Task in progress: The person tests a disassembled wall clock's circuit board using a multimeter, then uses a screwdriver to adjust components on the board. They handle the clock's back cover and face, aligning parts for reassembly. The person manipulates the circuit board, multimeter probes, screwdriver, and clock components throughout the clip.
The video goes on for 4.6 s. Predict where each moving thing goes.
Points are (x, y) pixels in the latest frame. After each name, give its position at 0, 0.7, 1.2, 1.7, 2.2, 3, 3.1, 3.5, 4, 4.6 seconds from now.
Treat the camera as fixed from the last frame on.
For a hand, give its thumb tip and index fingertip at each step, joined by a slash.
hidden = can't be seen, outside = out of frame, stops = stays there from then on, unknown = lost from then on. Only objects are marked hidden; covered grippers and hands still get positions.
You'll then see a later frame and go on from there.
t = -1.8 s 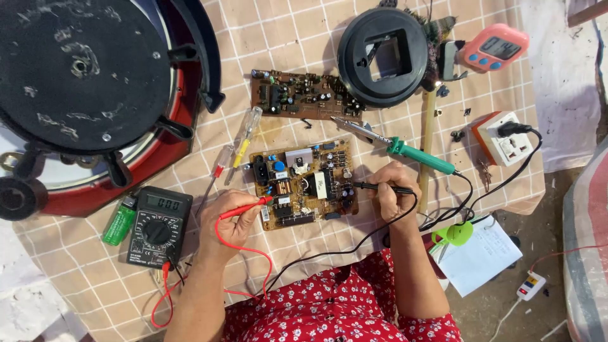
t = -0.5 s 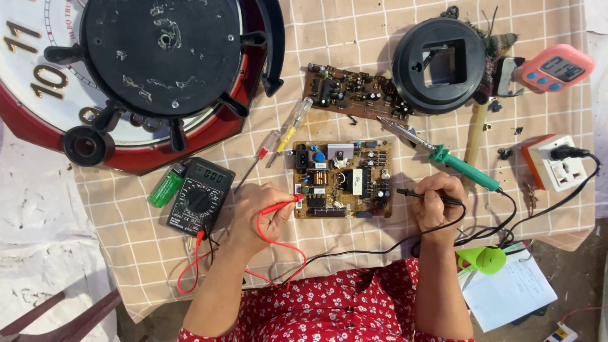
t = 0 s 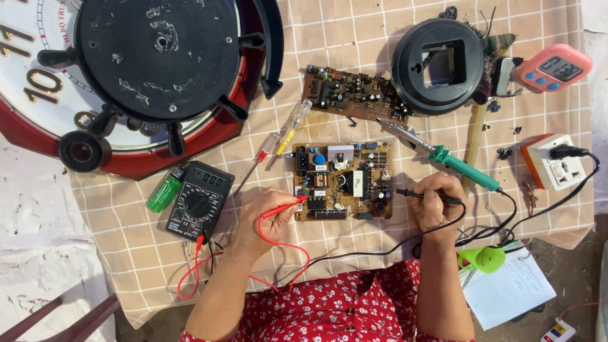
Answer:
black multimeter probe: (423, 196) (423, 204) stops
right hand: (431, 187)/(428, 192) (424, 197)/(420, 199) (429, 200)/(424, 203) (444, 206)/(429, 200) (444, 206)/(430, 204) (435, 202)/(420, 203) (436, 202)/(423, 204) (451, 204)/(437, 203) (448, 202)/(435, 202) (444, 203)/(430, 203)

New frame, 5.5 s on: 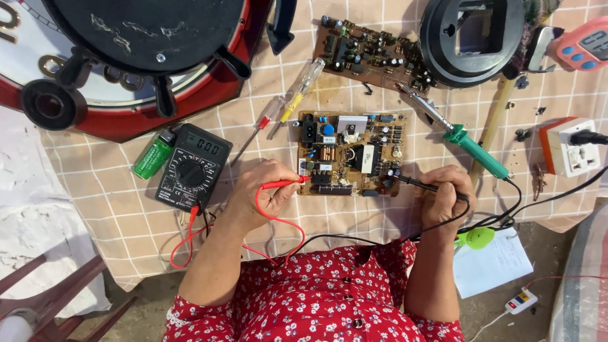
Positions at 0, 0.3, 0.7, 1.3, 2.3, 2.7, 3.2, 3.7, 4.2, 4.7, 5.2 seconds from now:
red multimeter probe: (284, 183) (283, 185) (284, 186) (285, 186) (293, 190) (296, 189) (296, 186) (295, 188) (286, 187) (286, 190) (292, 192)
black multimeter probe: (427, 186) (427, 186) (428, 191) (425, 190) (428, 191) (433, 208) (423, 202) (422, 203) (413, 208) stops
left hand: (297, 183)/(298, 184) (295, 185)/(296, 185) (298, 185)/(299, 187) (299, 187)/(300, 188) (308, 190)/(308, 190) (309, 192)/(309, 190) (310, 188)/(308, 188) (309, 189)/(307, 188) (303, 187)/(300, 190) (302, 192)/(302, 194) (307, 191)/(306, 194)
right hand: (453, 183)/(439, 182) (455, 182)/(439, 181) (455, 184)/(439, 184) (452, 181)/(437, 181) (454, 184)/(439, 183) (457, 201)/(441, 203) (439, 202)/(424, 200) (442, 208)/(426, 203) (426, 214)/(413, 209) stops

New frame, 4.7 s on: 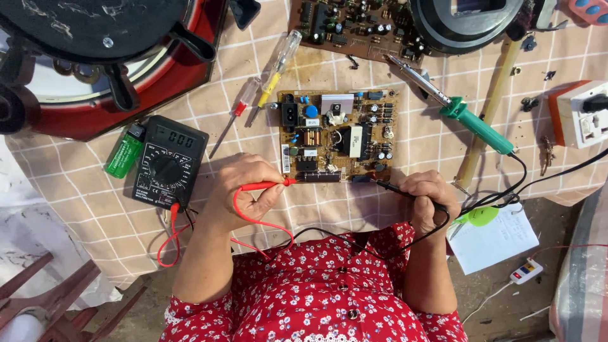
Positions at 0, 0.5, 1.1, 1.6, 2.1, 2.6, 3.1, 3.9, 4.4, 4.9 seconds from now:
red multimeter probe: (266, 184) (273, 185) (275, 182) (267, 191) (276, 188) (276, 190) (274, 193) (275, 193) stops
black multimeter probe: (405, 193) (406, 192) (408, 194) (408, 199) (394, 194) (396, 196) (393, 195) (372, 197) (371, 195) (388, 190)
left hand: (284, 185)/(284, 187) (290, 183)/(289, 187) (294, 183)/(290, 181) (287, 189)/(282, 192) (292, 187)/(291, 189) (292, 189)/(293, 190) (289, 191)/(293, 191) (292, 190)/(295, 192) stops
right hand: (423, 199)/(410, 195) (424, 199)/(412, 194) (419, 200)/(408, 194) (427, 207)/(414, 203) (408, 206)/(398, 203) (409, 206)/(397, 200) (402, 203)/(394, 197) (383, 208)/(375, 205) (381, 204)/(375, 202) (399, 204)/(390, 199)

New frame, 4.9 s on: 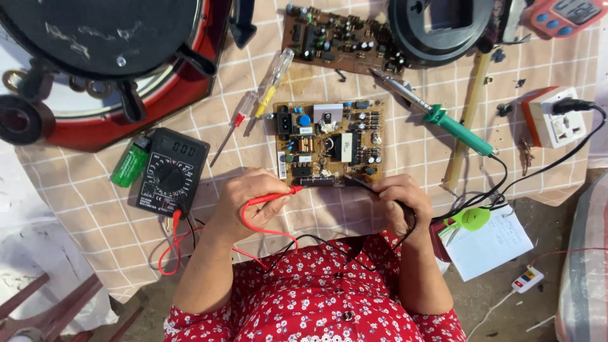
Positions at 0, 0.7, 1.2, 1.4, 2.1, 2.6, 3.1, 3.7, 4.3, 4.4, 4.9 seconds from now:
red multimeter probe: (275, 196) (283, 182) (280, 172) (281, 171) (272, 170) (269, 164) (267, 162) (267, 160) (263, 163) (258, 162) (256, 157)
black multimeter probe: (376, 191) (369, 185) (372, 182) (373, 183) (384, 186) (408, 169) (408, 170) (409, 170) (407, 170) (411, 170) (416, 145)
left hand: (288, 196)/(291, 196) (298, 179)/(297, 178) (294, 167)/(294, 168) (295, 166)/(294, 169) (287, 165)/(285, 165) (285, 160)/(282, 160) (283, 158)/(281, 158) (281, 156)/(278, 157) (278, 158)/(276, 158) (274, 156)/(270, 156) (270, 152)/(269, 151)
right hand: (387, 203)/(379, 199) (372, 194)/(365, 193) (377, 191)/(369, 189) (379, 191)/(370, 189) (391, 193)/(383, 191) (425, 176)/(415, 173) (426, 173)/(417, 171) (428, 173)/(418, 170) (431, 173)/(420, 172) (434, 173)/(426, 171) (440, 144)/(428, 143)

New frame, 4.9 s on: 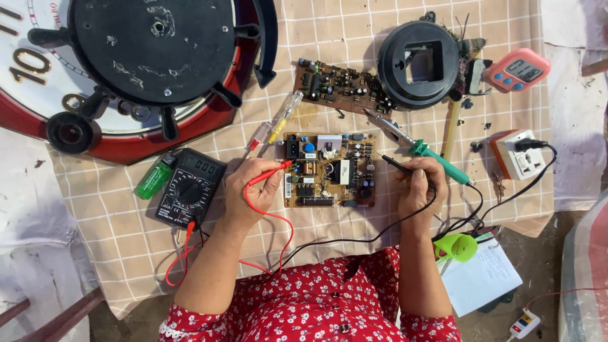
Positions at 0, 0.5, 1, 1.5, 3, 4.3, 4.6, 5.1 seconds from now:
red multimeter probe: (270, 173) (275, 173) (281, 172) (280, 172) (283, 170) (265, 199) (256, 246) (56, 280)
black multimeter probe: (404, 169) (401, 169) (401, 169) (400, 170) (409, 169) (389, 182) (327, 227) (103, 264)
left hand: (282, 169)/(281, 169) (288, 171)/(286, 172) (290, 169)/(290, 168) (290, 169)/(289, 170) (290, 168)/(288, 168) (287, 187)/(288, 188) (282, 242)/(297, 220) (83, 264)/(107, 241)
right hand: (424, 169)/(414, 168) (420, 170)/(411, 169) (416, 168)/(407, 167) (418, 168)/(408, 168) (423, 167)/(409, 163) (404, 186)/(400, 183) (326, 245)/(324, 243) (237, 270)/(236, 266)

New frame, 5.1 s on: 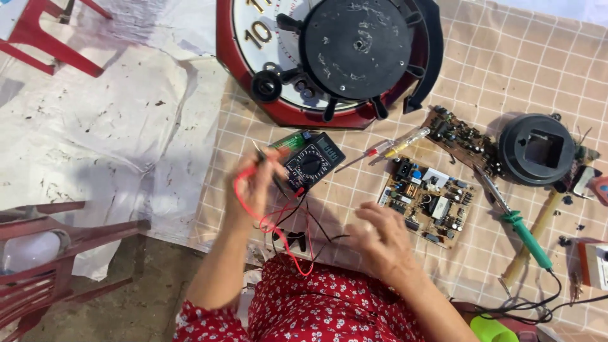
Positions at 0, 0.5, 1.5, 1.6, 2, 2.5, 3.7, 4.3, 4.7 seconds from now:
red multimeter probe: (262, 164) (282, 160) hidden hidden hidden hidden (277, 157) stops
black digital multimeter: (311, 164) (311, 164) (310, 162) (310, 162) (309, 162) (328, 167) (311, 165) stops
yellow screwdriver with clear handle: (400, 146) (400, 146) (400, 146) (400, 146) (400, 146) (400, 146) (400, 146) (394, 147) (383, 144)
left hand: (267, 166)/(279, 161) (272, 168)/(290, 150) (313, 168)/(307, 164) (314, 169)/(308, 164) (313, 170)/(311, 165) (348, 182)/(344, 173) (400, 167)/(400, 159) (384, 159)/(382, 155) (376, 154)/(374, 150)
right hand: (342, 233)/(353, 225) (353, 184)/(346, 177) (325, 187)/(314, 149) (327, 187)/(316, 148) (330, 181)/(319, 148) (380, 201)/(370, 186) (474, 212)/(477, 198) (487, 216)/(485, 207) (500, 259)/(489, 253)

